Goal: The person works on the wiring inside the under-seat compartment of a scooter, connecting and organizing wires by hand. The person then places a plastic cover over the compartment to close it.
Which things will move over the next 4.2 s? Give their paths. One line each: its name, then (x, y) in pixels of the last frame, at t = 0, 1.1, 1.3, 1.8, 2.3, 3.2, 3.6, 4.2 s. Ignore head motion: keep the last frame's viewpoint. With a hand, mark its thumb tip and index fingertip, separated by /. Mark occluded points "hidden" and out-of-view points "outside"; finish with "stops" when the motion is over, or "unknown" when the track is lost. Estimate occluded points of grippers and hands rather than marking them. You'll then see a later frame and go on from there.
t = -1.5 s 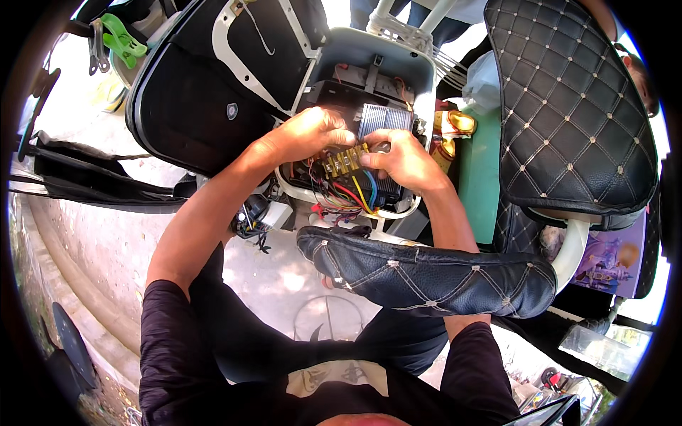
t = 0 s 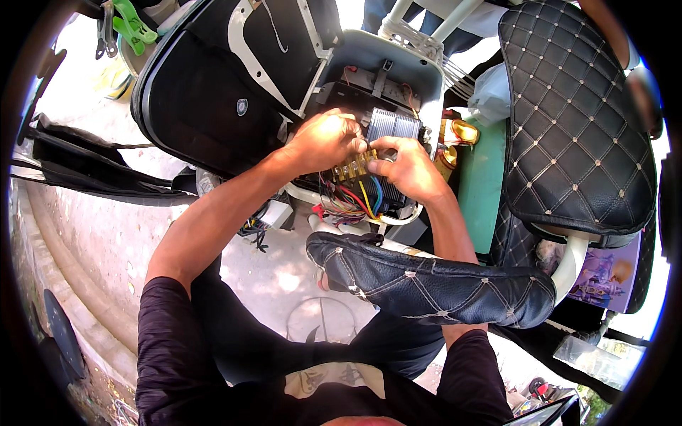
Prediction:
left hand: (365, 148)/(354, 141) (348, 141)/(342, 132) (353, 143)/(353, 133) (363, 149)/(355, 142) (362, 150)/(357, 139) (516, 384)/(544, 404) unknown
right hand: (370, 169)/(371, 152) (374, 167)/(372, 149) (373, 167)/(372, 149) (371, 170)/(370, 152) (371, 170)/(368, 151) (396, 156)/(402, 139) (398, 154)/(402, 148) (386, 155)/(382, 160)

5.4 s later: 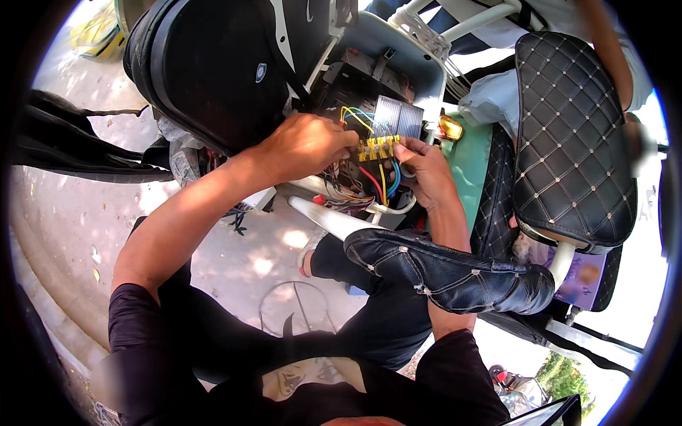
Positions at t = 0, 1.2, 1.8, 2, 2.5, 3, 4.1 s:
left hand: (342, 154)/(348, 143) (351, 144)/(356, 138) (363, 144)/(341, 141) (366, 147)/(342, 140) (363, 152)/(342, 141) (368, 148)/(346, 143) (365, 159)/(343, 142)

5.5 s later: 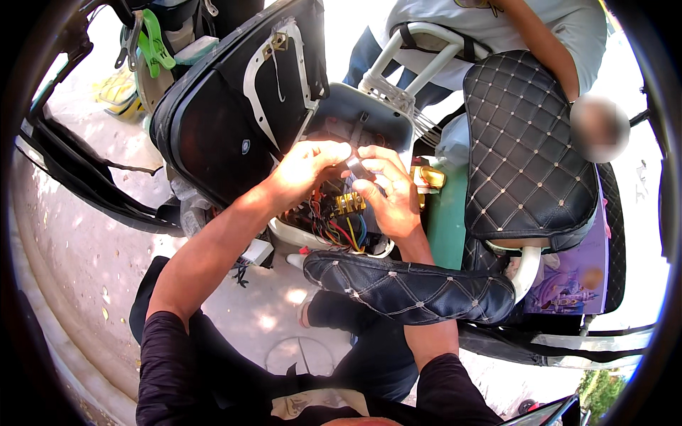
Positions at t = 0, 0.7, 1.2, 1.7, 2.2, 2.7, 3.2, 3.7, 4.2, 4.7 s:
roll of black electrical tape: (359, 170) (375, 147) (372, 149) (372, 147) (372, 151) (366, 155) (370, 154) (364, 153) (373, 184) (385, 198)
left hand: (342, 148)/(356, 156) (362, 162)/(368, 134) (352, 162)/(350, 148) (347, 155)/(350, 144) (349, 155)/(343, 146) (347, 160)/(341, 160) (352, 158)/(346, 149) (352, 156)/(345, 159) (333, 180)/(330, 186) (315, 203)/(311, 205)
right hand: (352, 187)/(355, 172) (362, 169)/(373, 152) (363, 171)/(375, 160) (363, 168)/(376, 158) (365, 175)/(370, 160) (359, 176)/(371, 162) (362, 170)/(374, 160) (359, 169)/(369, 159) (360, 188)/(375, 177) (368, 204)/(379, 191)

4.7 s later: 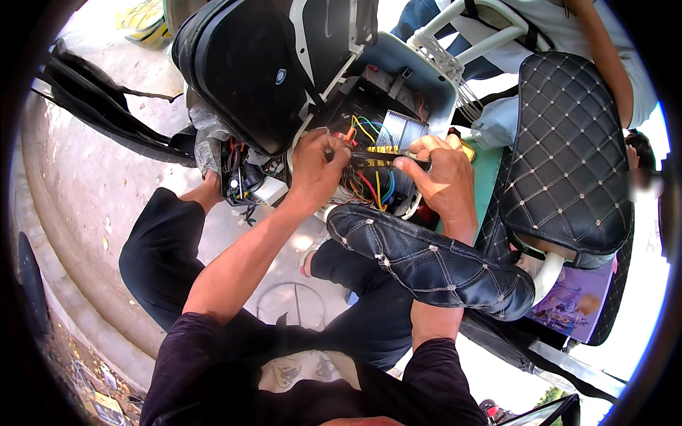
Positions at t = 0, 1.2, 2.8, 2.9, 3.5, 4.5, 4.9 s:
roll of black electrical tape: (420, 161) (410, 152) (410, 152) (409, 151) hidden hidden hidden
left hand: (344, 150)/(339, 151) (339, 155)/(334, 157) (350, 158)/(347, 160) (350, 157)/(349, 159) (353, 172)/(351, 162) (345, 165)/(350, 147) (348, 163)/(361, 142)
right hand: (402, 163)/(416, 152) (393, 151)/(402, 146) (393, 157)/(391, 148) (394, 157)/(393, 148) (395, 154)/(399, 146) (394, 156)/(404, 141) (396, 161)/(405, 150)

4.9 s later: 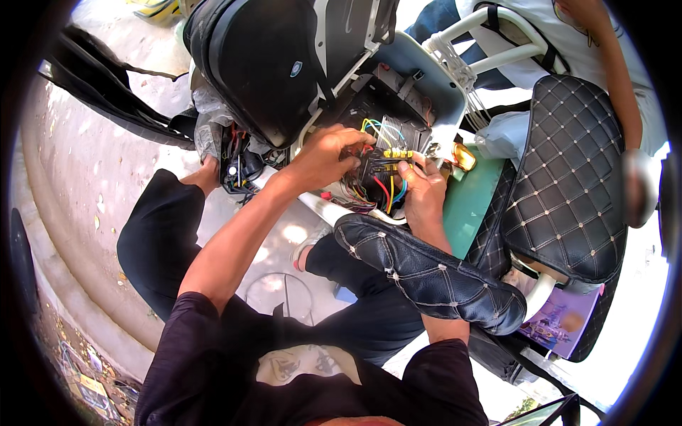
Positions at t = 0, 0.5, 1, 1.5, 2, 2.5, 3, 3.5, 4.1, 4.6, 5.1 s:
roll of black electrical tape: hidden hidden (366, 166) (369, 157) (368, 160) (362, 163) (343, 157) (401, 139) (409, 150) (434, 162) (425, 165)
left hand: (352, 161)/(368, 142) (365, 146)/(363, 140) (363, 180)/(364, 162) (372, 174)/(374, 149) (370, 167)/(367, 156) (363, 174)/(365, 156) (347, 168)/(352, 147) (402, 161)/(390, 140) (380, 147)/(375, 158) (378, 151)/(383, 155) (374, 151)/(376, 153)
right hand: (401, 163)/(410, 153) (404, 164)/(410, 157) (405, 159)/(403, 157) (399, 159)/(397, 155) (399, 160)/(399, 155) (403, 160)/(397, 156) (402, 158)/(398, 155) (400, 164)/(411, 137) (419, 157)/(419, 139) (437, 168)/(440, 150) (430, 169)/(429, 157)

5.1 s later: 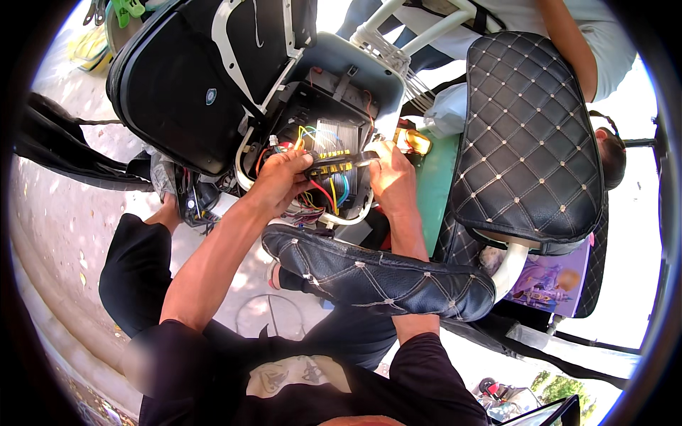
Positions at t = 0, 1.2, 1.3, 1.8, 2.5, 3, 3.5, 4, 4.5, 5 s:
roll of black electrical tape: (368, 159) (309, 167) (308, 167) (314, 167) (313, 167) (316, 167) (297, 178) (315, 167) (324, 157) (343, 149)
left hand: (312, 156)/(314, 158) (311, 185)/(316, 169) (313, 185)/(319, 168) (322, 183)/(316, 164) (318, 183)/(310, 162) (317, 183)/(309, 164) (300, 185)/(300, 171) (311, 180)/(305, 159) (305, 160)/(303, 161) (320, 156)/(331, 158)
right hand: (374, 162)/(370, 150) (339, 160)/(334, 157) (339, 159)/(334, 157) (341, 159)/(332, 159) (339, 162)/(342, 158) (340, 160)/(339, 156) (342, 157)/(336, 158) (336, 163)/(339, 153) (336, 162)/(332, 146) (353, 153)/(348, 139)

